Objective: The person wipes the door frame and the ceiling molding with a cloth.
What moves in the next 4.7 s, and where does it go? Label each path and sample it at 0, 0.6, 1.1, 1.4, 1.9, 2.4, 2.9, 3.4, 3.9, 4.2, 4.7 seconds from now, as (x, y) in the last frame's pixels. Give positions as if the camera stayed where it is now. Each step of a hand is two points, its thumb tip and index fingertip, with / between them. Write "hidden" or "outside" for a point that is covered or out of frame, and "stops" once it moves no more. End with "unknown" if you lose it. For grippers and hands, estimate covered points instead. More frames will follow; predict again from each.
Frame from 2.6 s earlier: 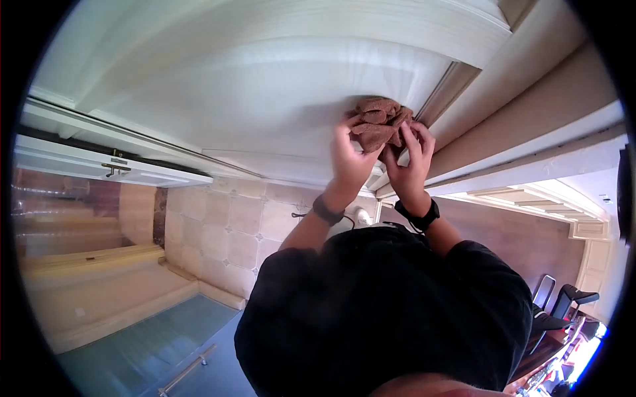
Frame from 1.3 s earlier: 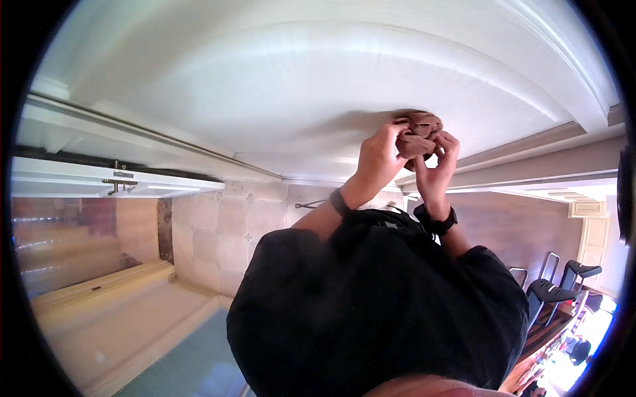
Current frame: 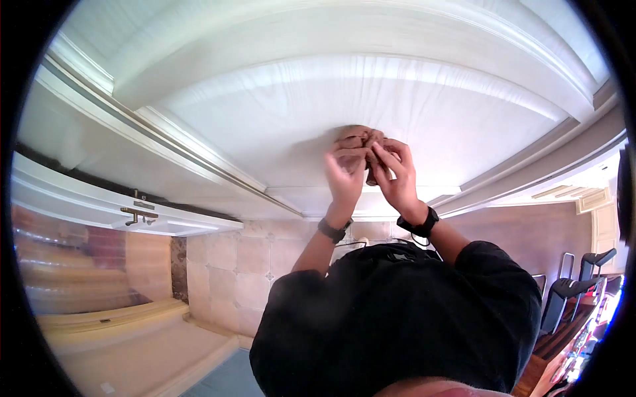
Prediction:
brown cloth: (358, 147) (417, 100) (381, 104) (307, 111) (397, 98) (447, 148) (474, 132) (536, 140) (544, 139) (535, 147) (515, 162)
left hand: (364, 153)/(345, 140) (415, 111)/(405, 86) (384, 115)/(374, 78) (310, 117)/(290, 95) (400, 100)/(398, 66) (438, 150)/(451, 123) (467, 147)/(450, 126) (536, 149)/(533, 130) (546, 148)/(548, 130) (538, 153)/(537, 137) (513, 172)/(512, 154)
right hand: (374, 164)/(373, 145) (422, 132)/(431, 103) (388, 136)/(391, 111) (325, 153)/(321, 121) (381, 148)/(395, 112) (424, 162)/(443, 146) (481, 141)/(493, 124) (534, 149)/(545, 137) (536, 150)/(546, 141) (527, 154)/(537, 146) (509, 168)/(514, 168)

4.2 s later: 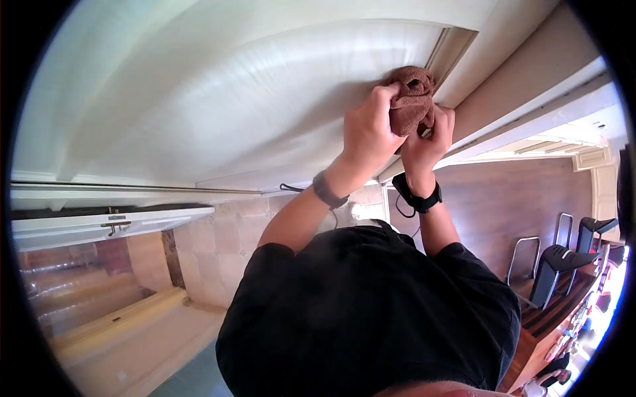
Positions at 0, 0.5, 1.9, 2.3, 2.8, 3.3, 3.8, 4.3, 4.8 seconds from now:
brown cloth: (411, 101) (403, 126) (145, 185) (186, 190) (217, 188) (263, 182) (274, 179) (354, 170) (344, 164)
left hand: (414, 111)/(397, 86) (396, 141)/(386, 117) (146, 186)/(140, 183) (183, 190)/(179, 185) (213, 185)/(215, 184) (258, 181)/(253, 176) (269, 176)/(266, 175) (348, 166)/(344, 161) (339, 166)/(333, 158)
right hand: (410, 113)/(421, 98) (400, 134)/(408, 134) (151, 188)/(142, 179) (188, 193)/(184, 184) (215, 193)/(213, 184) (267, 187)/(267, 179) (280, 184)/(278, 175) (357, 175)/(361, 165) (349, 177)/(354, 163)

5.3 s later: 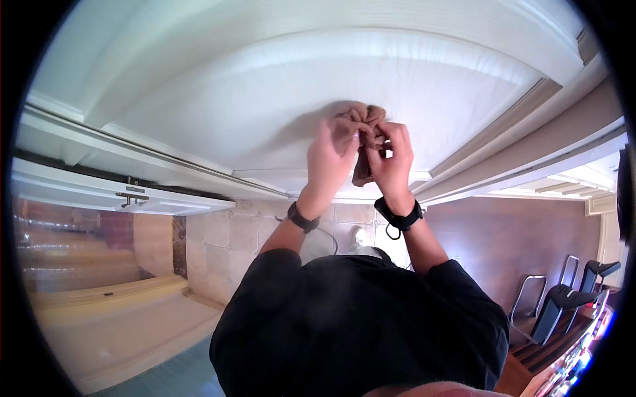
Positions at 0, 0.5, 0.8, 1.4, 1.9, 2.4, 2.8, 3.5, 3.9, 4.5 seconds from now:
brown cloth: (362, 128) (397, 140) (355, 149) (244, 131) (151, 167) (160, 172) (130, 164) (144, 171) (144, 170) (121, 190)
left hand: (357, 135)/(340, 123) (394, 148)/(378, 131) (353, 155)/(338, 139) (244, 138)/(228, 127) (153, 174)/(143, 163) (162, 175)/(159, 168) (130, 168)/(128, 163) (144, 175)/(140, 170) (147, 175)/(143, 167) (121, 193)/(117, 185)
right hand: (368, 139)/(378, 124) (401, 147)/(409, 141) (360, 155)/(367, 146) (253, 138)/(256, 129) (156, 169)/(154, 162) (163, 178)/(159, 171) (134, 171)/(128, 164) (150, 179)/(146, 170) (147, 178)/(144, 169) (125, 195)/(125, 188)

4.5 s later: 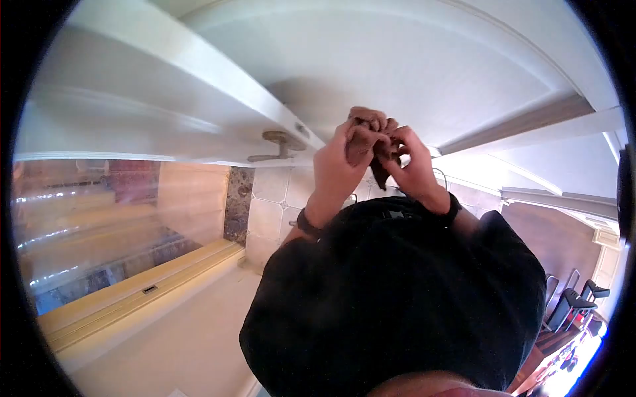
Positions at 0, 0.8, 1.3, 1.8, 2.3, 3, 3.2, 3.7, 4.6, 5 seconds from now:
brown cloth: (371, 137) (260, 109) (278, 120) (272, 117) (278, 120) (281, 134) (278, 134) (268, 141) (382, 110) (425, 85)
left hand: (370, 145)/(356, 122) (262, 124)/(235, 111) (283, 136)/(259, 120) (279, 134)/(254, 116) (288, 135)/(265, 114) (282, 139)/(270, 126) (279, 141)/(267, 127) (270, 144)/(262, 136) (376, 126)/(362, 99) (433, 100)/(398, 58)
right hand: (381, 152)/(388, 136) (278, 115)/(269, 92) (289, 124)/(281, 110) (285, 122)/(281, 105) (288, 125)/(289, 110) (285, 137)/(293, 128) (286, 143)/(293, 133) (275, 155)/(279, 148) (381, 125)/(392, 112) (424, 108)/(442, 91)

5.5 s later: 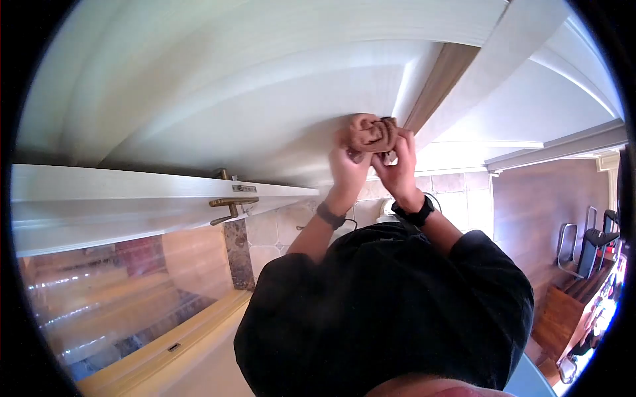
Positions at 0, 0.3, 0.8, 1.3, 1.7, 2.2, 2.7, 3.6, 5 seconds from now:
brown cloth: (373, 135) (364, 112) (445, 128) (456, 113) (430, 136) (436, 126) (416, 147) (523, 94) (534, 84)
left hand: (376, 140)/(360, 126) (376, 120)/(339, 103) (446, 134)/(434, 114) (461, 114)/(461, 105) (429, 138)/(429, 130) (432, 131)/(427, 119) (417, 156)/(412, 140) (518, 104)/(504, 82) (535, 93)/(515, 71)
right hand: (372, 153)/(383, 138) (384, 137)/(395, 113) (434, 145)/(457, 120) (453, 129)/(469, 113) (429, 147)/(442, 134) (434, 137)/(445, 122) (421, 160)/(423, 143) (524, 109)/(536, 102) (537, 100)/(552, 92)

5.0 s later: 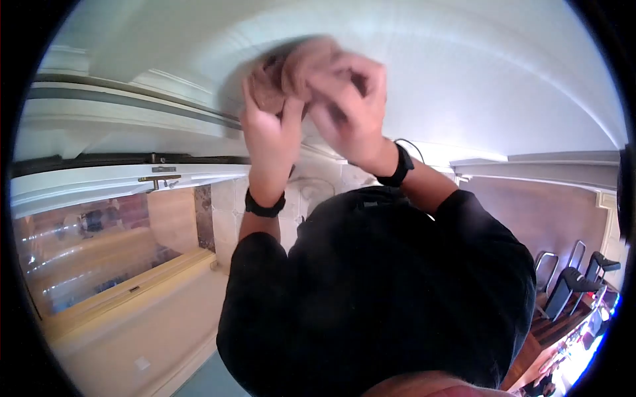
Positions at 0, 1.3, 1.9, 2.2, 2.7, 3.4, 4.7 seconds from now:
brown cloth: (293, 72) (353, 145) (361, 148) (357, 146) (374, 149) (336, 146) (488, 162)
left hand: (305, 85)/(268, 64) (350, 147)/(344, 144) (361, 149)/(356, 146) (356, 146)/(351, 146) (374, 150)/(370, 150) (333, 143)/(334, 142) (490, 163)/(482, 162)
right hand: (320, 94)/(307, 78) (357, 152)/(354, 141) (363, 155)/(365, 142) (359, 155)/(361, 142) (376, 152)/(380, 143) (336, 156)/(339, 144) (494, 159)/(493, 158)

